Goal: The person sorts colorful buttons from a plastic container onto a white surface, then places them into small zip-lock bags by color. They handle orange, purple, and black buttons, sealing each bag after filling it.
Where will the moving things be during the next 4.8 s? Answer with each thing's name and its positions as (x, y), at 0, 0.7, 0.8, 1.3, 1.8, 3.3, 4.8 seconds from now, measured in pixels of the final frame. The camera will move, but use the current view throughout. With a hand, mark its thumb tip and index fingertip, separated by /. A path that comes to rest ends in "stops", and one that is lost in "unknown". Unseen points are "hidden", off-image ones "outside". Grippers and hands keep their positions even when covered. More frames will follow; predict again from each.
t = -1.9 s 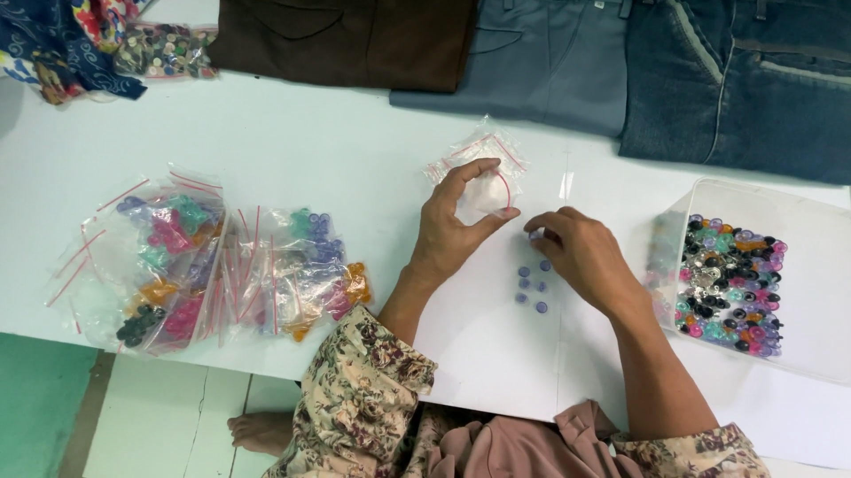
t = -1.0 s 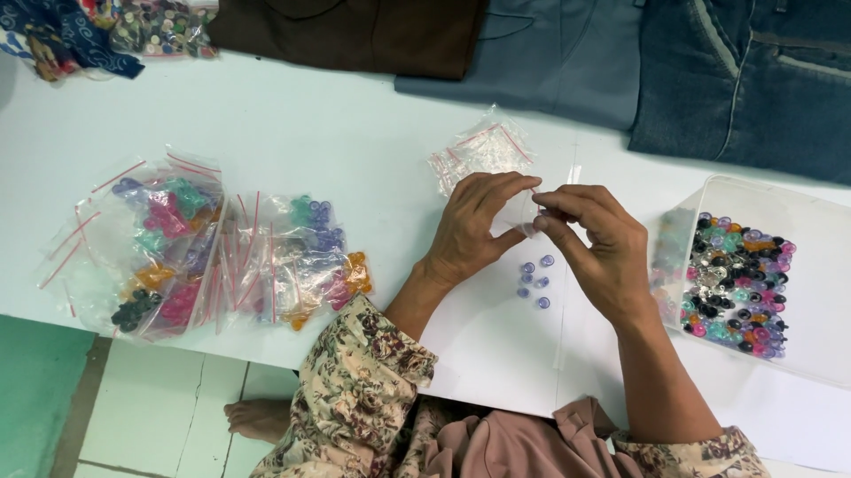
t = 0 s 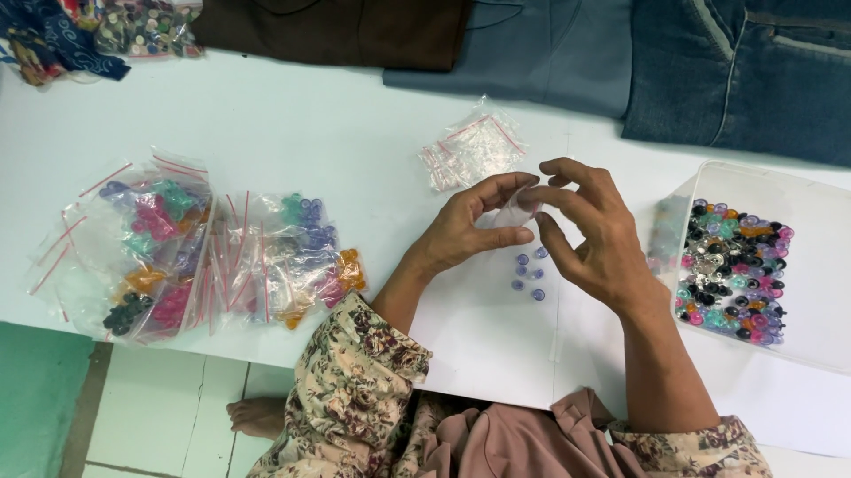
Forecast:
small clear zip-lock bag: (511, 210) (495, 188) (497, 191) (510, 206) stops
purple button: (523, 259) (515, 260) (515, 261) (545, 196) hidden hidden hidden
left hand: (531, 243)/(533, 182) (514, 218)/(510, 155) (516, 222)/(512, 159) (532, 237)/(532, 175) stops
right hand: (543, 213)/(526, 199) (529, 260)/(515, 248) (528, 260)/(517, 249) (557, 192)/(557, 187) (540, 207)/(536, 200) (541, 218)/(533, 196) (559, 219)/(565, 214)

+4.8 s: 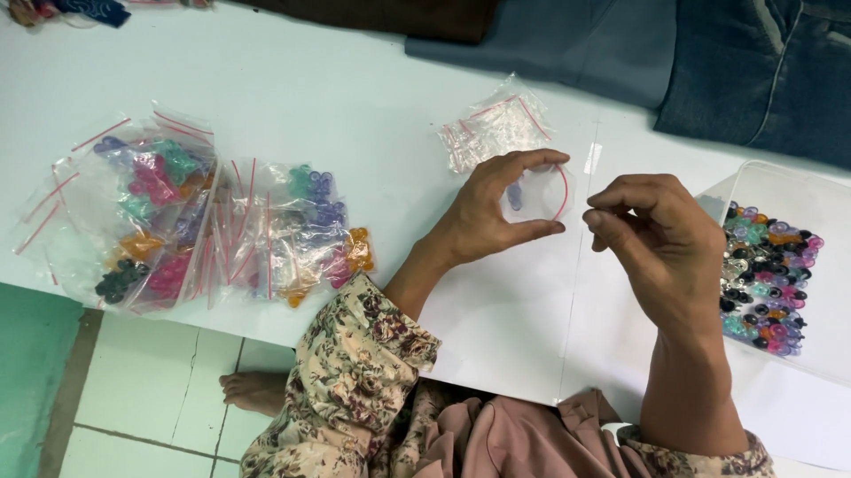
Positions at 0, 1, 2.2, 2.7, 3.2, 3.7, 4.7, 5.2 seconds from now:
small clear zip-lock bag: (537, 194) (528, 195) (571, 196) (557, 164) (559, 186) (572, 183) (558, 179) (543, 190)
left hand: (562, 231)/(562, 162) (526, 173)/(559, 145) (556, 194)/(566, 181) (544, 177)/(541, 172) (543, 185)/(539, 183) (558, 201)/(553, 197) (546, 174)/(547, 175) (551, 181)/(548, 173)
right hand: (590, 214)/(598, 208) (562, 205)/(580, 165) (587, 184)/(589, 168) (545, 187)/(549, 181) (550, 183)/(556, 179) (570, 168)/(574, 178) (557, 186)/(562, 179) (552, 197)/(557, 181)

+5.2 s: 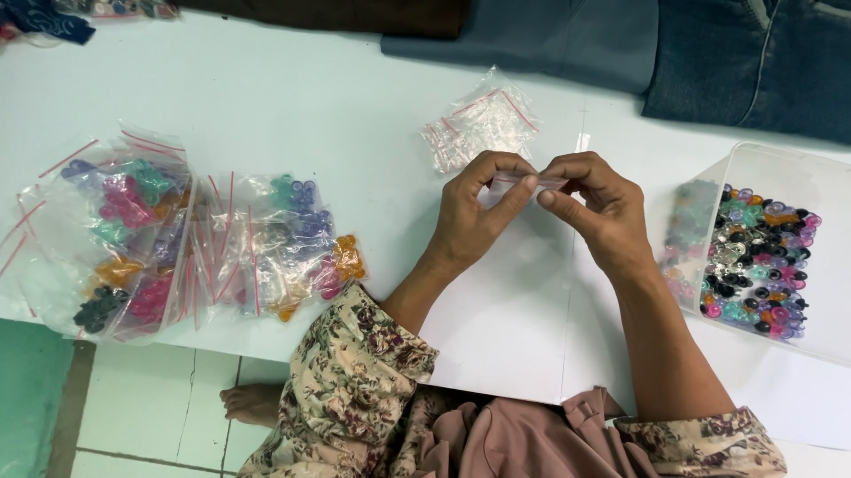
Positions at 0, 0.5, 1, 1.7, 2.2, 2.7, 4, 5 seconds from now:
small clear zip-lock bag: (529, 189) (514, 190) (480, 188) (297, 222) stops
black button: hidden hidden hidden hidden hidden hidden (607, 253) (545, 244)
black button: hidden hidden hidden hidden hidden hidden (697, 278) (575, 243)
left hand: (536, 180)/(533, 172) (510, 174)/(509, 170) (431, 191)/(424, 187) (292, 213)/(267, 190) (778, 271)/(830, 245) (705, 250)/(720, 223) (620, 269)/(622, 259) (689, 270)/(698, 278)
right hand: (539, 196)/(543, 178) (499, 224)/(503, 215) (495, 211)/(499, 178) (381, 219)/(378, 181) (848, 266)/(842, 230) (820, 294)/(783, 241) (722, 302)/(716, 283) (725, 285)/(721, 280)

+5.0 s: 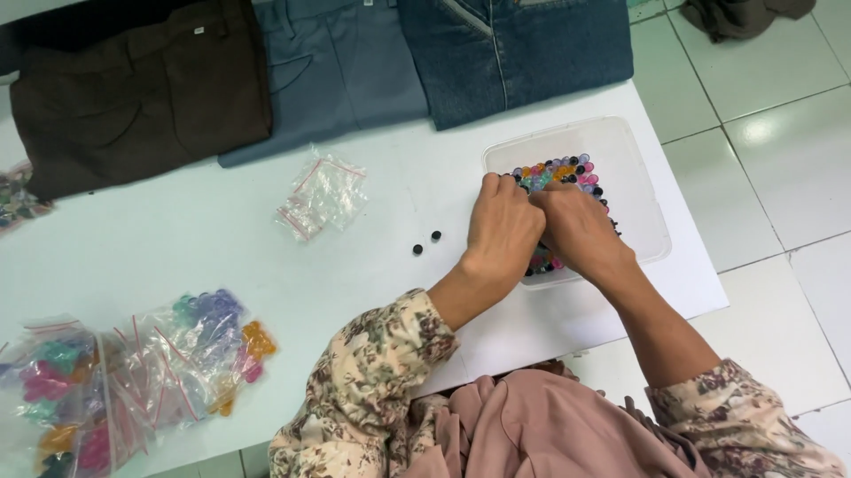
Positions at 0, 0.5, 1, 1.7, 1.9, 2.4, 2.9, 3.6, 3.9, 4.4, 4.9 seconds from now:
black button: hidden hidden (432, 234) (422, 262) stops
black button: hidden hidden (477, 233) (441, 253) stops
black button: hidden hidden hidden hidden hidden hidden hidden (436, 246) (410, 285) (424, 284) (424, 284)
black button: hidden hidden hidden hidden hidden hidden hidden (476, 229) (434, 280) stops
left hand: (511, 224)/(518, 227) (511, 189)/(518, 193) (440, 245)/(428, 229) (430, 250)/(421, 236) (499, 217)/(496, 207) (513, 174)/(517, 176) (518, 170)/(520, 174) (433, 251)/(442, 239) (412, 290)/(413, 277) (430, 272)/(430, 252) (520, 180)/(526, 182)
right hand: (542, 223)/(538, 220) (561, 192)/(551, 189) (481, 236)/(467, 225) (453, 264)/(442, 241) (540, 187)/(538, 178) (549, 199)/(545, 192) (553, 186)/(550, 180) (481, 237)/(482, 224) (439, 282)/(435, 272) (462, 294)/(456, 276) (543, 213)/(543, 211)

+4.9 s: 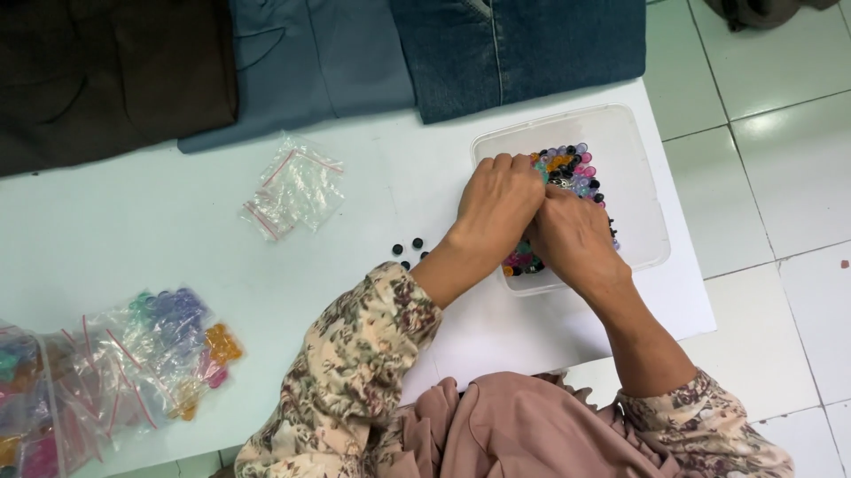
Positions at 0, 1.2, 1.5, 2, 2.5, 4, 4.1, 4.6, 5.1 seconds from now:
black button: hidden (444, 319) (431, 296) hidden hidden (431, 299) stops
left hand: (514, 184)/(520, 186) (403, 318)/(400, 313) (408, 318)/(403, 311) (496, 242)/(496, 238) (502, 205)/(511, 208) (411, 335)/(402, 335) (415, 344)/(401, 335) (294, 270)/(280, 250) (283, 262)/(264, 236)
right hand: (537, 219)/(537, 216) (447, 327)/(438, 322) (437, 300)/(432, 296) (540, 263)/(530, 252) (542, 253)/(534, 242) (433, 327)/(434, 312) (433, 328)/(435, 313) (349, 277)/(338, 256) (318, 234)/(290, 204)

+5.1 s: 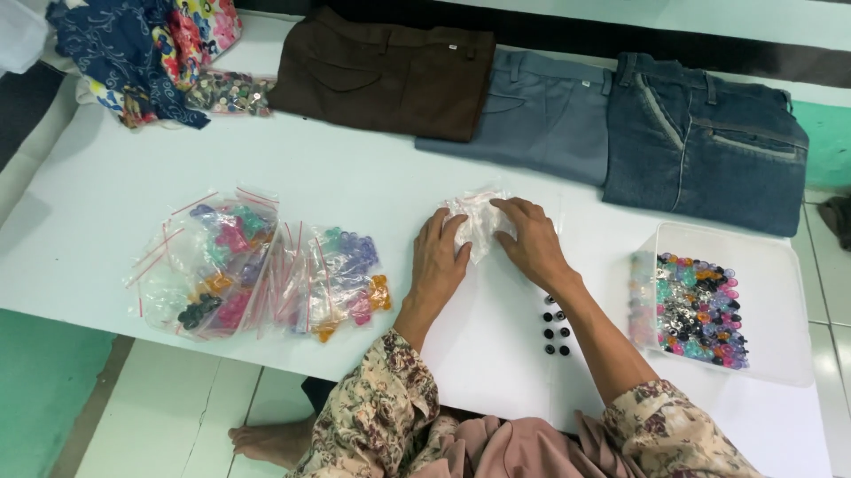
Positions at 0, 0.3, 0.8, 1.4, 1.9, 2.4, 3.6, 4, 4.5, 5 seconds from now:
small clear zip-lock bag: (484, 212) (499, 218) (546, 241) (550, 243) (545, 250) (532, 227) (541, 252) (517, 230) (526, 236) (543, 262)
black button: (549, 300) (549, 300) (549, 300) (549, 300) (549, 300) (549, 300) (549, 300) (550, 290) (551, 278) hidden
left hand: (467, 242)/(464, 217) (490, 249)/(474, 217) (548, 243)/(542, 240) (561, 274)/(565, 219) (565, 267)/(561, 232) (554, 239)/(537, 203) (563, 265)/(558, 227) (537, 235)/(526, 201) (546, 247)/(537, 209) (568, 278)/(567, 235)
right hand: (502, 234)/(494, 203) (524, 235)/(517, 209) (560, 247)/(572, 235) (562, 260)/(569, 237) (566, 264)/(571, 240) (563, 287)/(560, 268) (579, 256)/(581, 242) (547, 298)/(554, 281) (550, 279)/(549, 271) (567, 264)/(569, 251)

